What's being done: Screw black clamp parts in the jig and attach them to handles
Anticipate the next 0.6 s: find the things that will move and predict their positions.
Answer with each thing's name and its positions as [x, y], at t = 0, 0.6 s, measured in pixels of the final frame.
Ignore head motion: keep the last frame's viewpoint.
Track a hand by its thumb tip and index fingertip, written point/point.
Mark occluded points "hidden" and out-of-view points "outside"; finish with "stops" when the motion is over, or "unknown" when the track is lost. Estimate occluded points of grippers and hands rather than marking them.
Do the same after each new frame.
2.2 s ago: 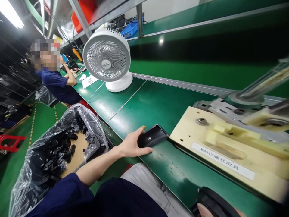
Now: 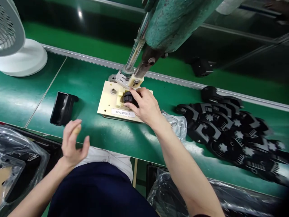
left hand: [87, 134]/[81, 124] [105, 138]/[109, 129]

